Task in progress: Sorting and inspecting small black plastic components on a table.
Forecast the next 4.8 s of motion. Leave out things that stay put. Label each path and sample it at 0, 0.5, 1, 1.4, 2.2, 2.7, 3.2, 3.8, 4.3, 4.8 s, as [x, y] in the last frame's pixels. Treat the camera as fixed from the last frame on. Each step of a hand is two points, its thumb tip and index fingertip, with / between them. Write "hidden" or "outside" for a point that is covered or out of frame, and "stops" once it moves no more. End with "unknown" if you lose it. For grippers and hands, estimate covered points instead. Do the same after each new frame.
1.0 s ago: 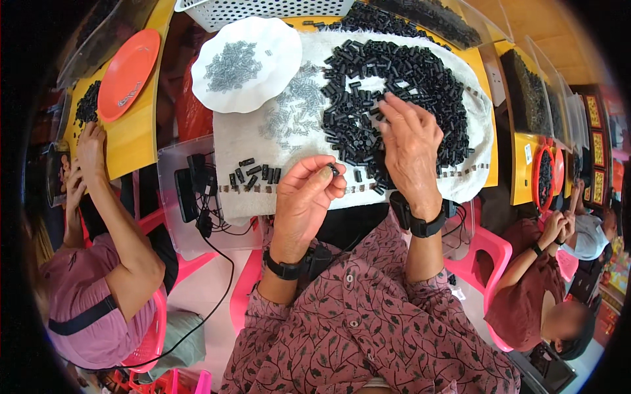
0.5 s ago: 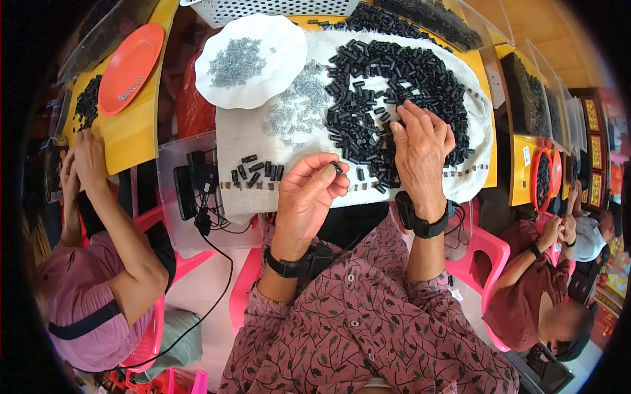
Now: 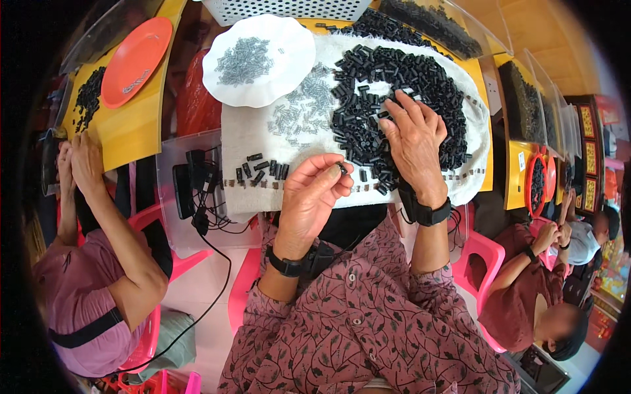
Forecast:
small black plastic insert: hidden hidden hidden [401, 131] [363, 158] [357, 168] [352, 167] [350, 168] [346, 169] [341, 173]
right hand: [385, 123]/[391, 104] [387, 119]/[390, 106] [399, 119]/[399, 108] [398, 137]/[404, 129] [361, 165]/[364, 156] [359, 173]/[363, 161] [355, 176]/[359, 164] [351, 173]/[355, 164] [348, 173]/[352, 169] [340, 179]/[346, 173]

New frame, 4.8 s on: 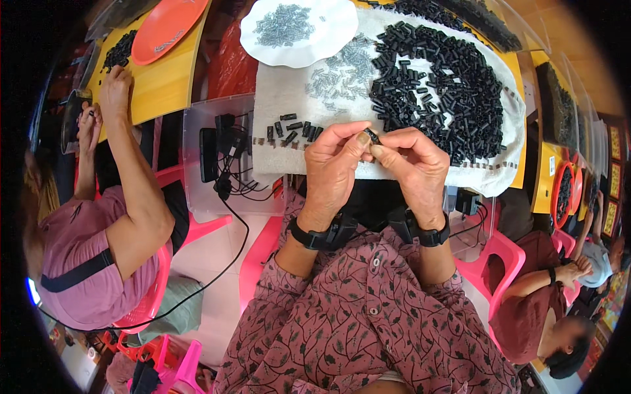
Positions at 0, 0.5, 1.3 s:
right hand: [375, 148]/[382, 143] [374, 152]/[377, 144] [366, 158]/[374, 129]

